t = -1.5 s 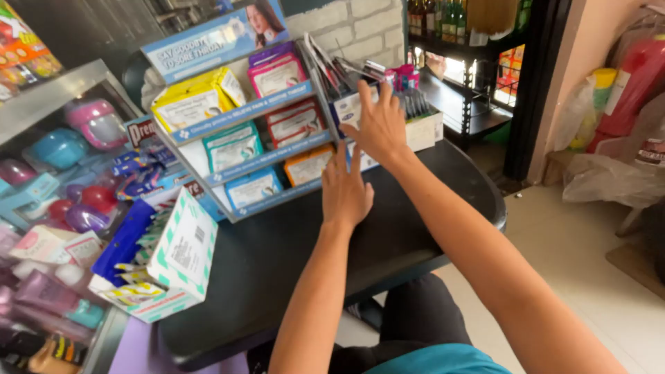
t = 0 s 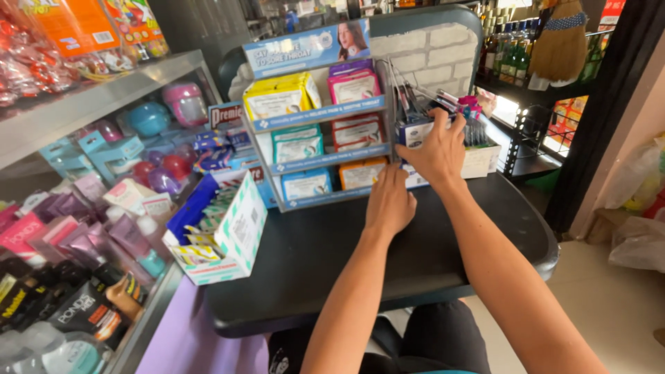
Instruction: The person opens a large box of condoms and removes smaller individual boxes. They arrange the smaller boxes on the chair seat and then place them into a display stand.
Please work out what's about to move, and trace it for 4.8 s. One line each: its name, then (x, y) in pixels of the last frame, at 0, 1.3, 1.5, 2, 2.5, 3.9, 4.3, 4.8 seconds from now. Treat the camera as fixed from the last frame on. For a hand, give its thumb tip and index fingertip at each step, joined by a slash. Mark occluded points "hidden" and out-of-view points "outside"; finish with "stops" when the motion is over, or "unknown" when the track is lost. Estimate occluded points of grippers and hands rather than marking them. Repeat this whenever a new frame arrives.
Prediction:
dark blue Robust carton: (419, 138) (409, 182) (394, 207) (373, 217) (370, 225) (378, 231) (374, 229) (374, 220)
left hand: (409, 195)/(405, 173) (316, 159)/(353, 153) (360, 175)/(373, 176) (348, 187)/(353, 186) (349, 192)/(355, 188) (342, 187)/(347, 193) (333, 172)/(349, 186) (345, 196)/(349, 169)
right hand: (399, 149)/(436, 109) (446, 143)/(429, 130) (416, 196)/(399, 169) (394, 196)/(384, 185) (385, 193)/(383, 192) (377, 231)/(361, 196) (373, 223)/(364, 195) (375, 199)/(367, 186)

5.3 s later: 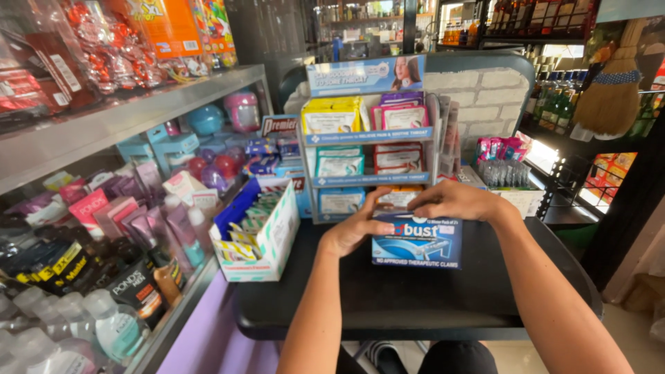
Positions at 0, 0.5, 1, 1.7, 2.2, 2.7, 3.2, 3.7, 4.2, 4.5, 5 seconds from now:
dark blue Robust carton: (416, 239) (419, 236) (424, 251) (415, 263) (415, 270) (433, 270) (458, 264) (418, 259) (410, 229) (417, 227) (421, 226)
left hand: (389, 230)/(392, 190) (390, 239)/(394, 186) (385, 226)/(407, 200) (386, 199)/(373, 180) (403, 227)/(411, 223) (375, 203)/(370, 219) (424, 230)/(426, 208) (397, 216)/(394, 208) (376, 188)/(366, 193) (376, 197)/(372, 195) (380, 201)/(378, 200)
right hand: (421, 214)/(413, 208) (428, 201)/(423, 196) (448, 229)/(429, 203) (436, 202)/(452, 182) (434, 205)/(443, 184) (428, 226)/(426, 230) (492, 193)/(485, 211) (446, 213)/(465, 221) (402, 242)/(390, 206) (401, 233)/(395, 212) (398, 223)/(402, 221)

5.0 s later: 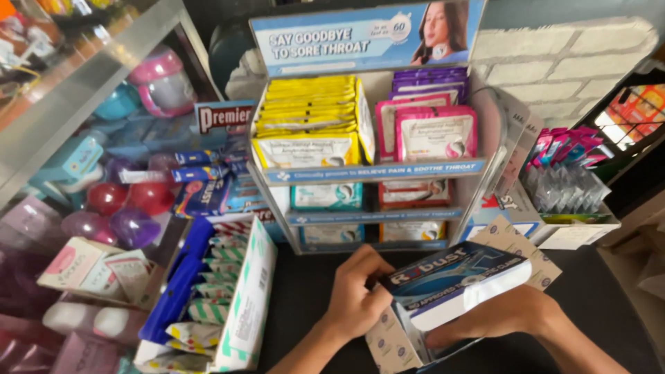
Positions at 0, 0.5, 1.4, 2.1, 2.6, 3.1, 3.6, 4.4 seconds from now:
dark blue Robust carton: (449, 310) (456, 308) (435, 308) (441, 320) (434, 322) (424, 325) (440, 354) (440, 354)
small light blue Robust pack: hidden hidden hidden (424, 306) (424, 296) (412, 282) (414, 293) (378, 310)
left hand: (391, 281)/(389, 278) (390, 284)/(392, 276) (378, 272)/(380, 266) (384, 264)/(396, 246) (378, 256)/(390, 248) (372, 247)/(374, 252) (424, 338)/(383, 255) (344, 277)/(387, 293)
right hand: (426, 349)/(424, 315) (445, 342)/(430, 303) (459, 304)/(437, 271) (439, 310)/(418, 269) (437, 312)/(422, 277) (436, 291)/(425, 290) (425, 312)/(420, 312) (436, 273)/(446, 231)

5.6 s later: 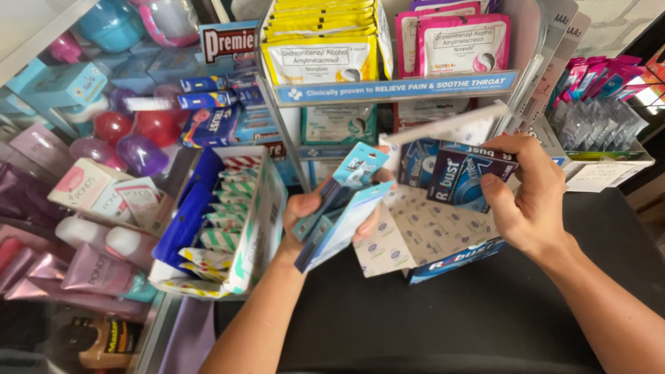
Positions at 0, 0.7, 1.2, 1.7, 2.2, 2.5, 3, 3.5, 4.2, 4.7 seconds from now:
dark blue Robust carton: (449, 239) (449, 239) (449, 239) (449, 239) (449, 239) (449, 239) (449, 239) (455, 250) (485, 285) (495, 303)
small light blue Robust pack: (346, 223) (388, 267) (377, 273) (398, 315) (398, 315) (398, 315) (388, 307) (382, 303) (319, 238) (312, 244)
small light blue Robust pack: (343, 187) (378, 228) (373, 232) (380, 233) (372, 208) (371, 207) (436, 316) (418, 336) (338, 227) (334, 236)
dark blue Robust sachets: (459, 175) (451, 235) (441, 250) (438, 247) (438, 251) (439, 251) (435, 248) (443, 254) (458, 276) (463, 280)
left hand: (309, 199)/(381, 161) (369, 237)/(418, 191) (362, 241)/(418, 201) (372, 242)/(419, 198) (347, 190)/(409, 192) (342, 183)/(409, 185) (415, 372)/(478, 302) (415, 344)/(431, 322) (366, 266)/(354, 208) (492, 310)/(488, 271)
right hand: (487, 171)/(495, 146) (435, 213)/(443, 203) (443, 224)/(477, 232) (450, 224)/(464, 217) (439, 215)/(449, 207) (435, 222)/(442, 211) (434, 227)/(442, 211) (442, 234)/(456, 215) (448, 251)/(479, 250) (471, 263)/(477, 264)

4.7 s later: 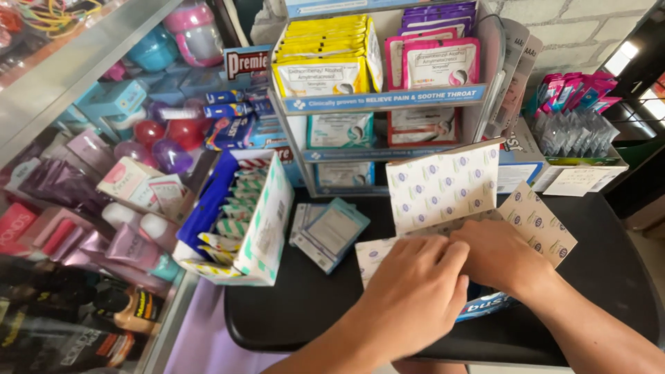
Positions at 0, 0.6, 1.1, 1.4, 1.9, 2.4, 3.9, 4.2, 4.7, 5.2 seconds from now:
dark blue Robust carton: (457, 268) (459, 260) (460, 259) (455, 267) (457, 279) (449, 290) (432, 267) (408, 264) stops
light blue Robust carton with red symbol: (516, 158) (516, 158) (516, 158) (510, 166) (511, 168) (513, 188) (556, 293) (553, 292) (553, 270) (542, 278)
dark blue Robust sachets: (447, 265) (451, 268) (434, 282) stops
left hand: (463, 282)/(461, 250) (410, 280)/(448, 235) (509, 222)/(512, 180) (479, 255)/(493, 199) (478, 246)/(483, 200) (475, 252)/(464, 229) (443, 207)/(452, 191) (490, 224)/(510, 187) (561, 373)/(578, 341) (549, 353)/(516, 287)
right hand: (460, 257)/(467, 258) (493, 206)/(489, 199) (514, 165)/(510, 151) (507, 182)/(505, 142) (511, 177)/(501, 148) (524, 203)/(510, 174) (558, 352)/(570, 305) (557, 343)/(572, 308) (544, 284)/(562, 248) (535, 289)/(563, 246)

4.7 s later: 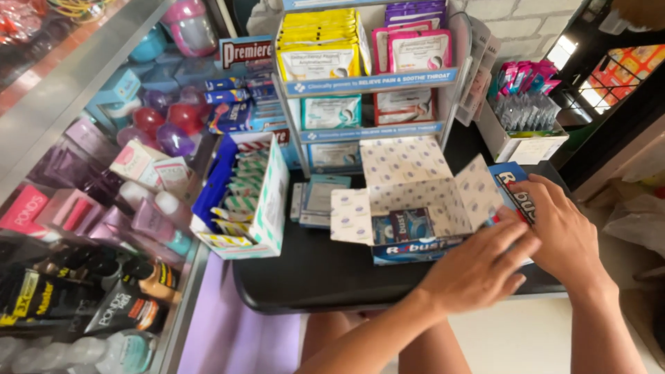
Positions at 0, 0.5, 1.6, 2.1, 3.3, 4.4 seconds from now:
light blue Robust carton with red symbol: (511, 208) (504, 212) (521, 218) (513, 215) (512, 225) (505, 229)
small blue Robust packs bunch: hidden hidden (508, 202) (508, 202) (519, 216) (527, 205)
left hand: (522, 279)/(532, 247) (512, 265)/(484, 216) (508, 258)/(493, 213) (502, 265)/(532, 253) (496, 225)/(509, 221) (521, 205)/(530, 187)
right hand: (505, 217)/(517, 186) (499, 221)/(518, 185) (650, 168)/(624, 161) outside/(658, 188) (527, 220)/(518, 209) (537, 224)/(526, 196)

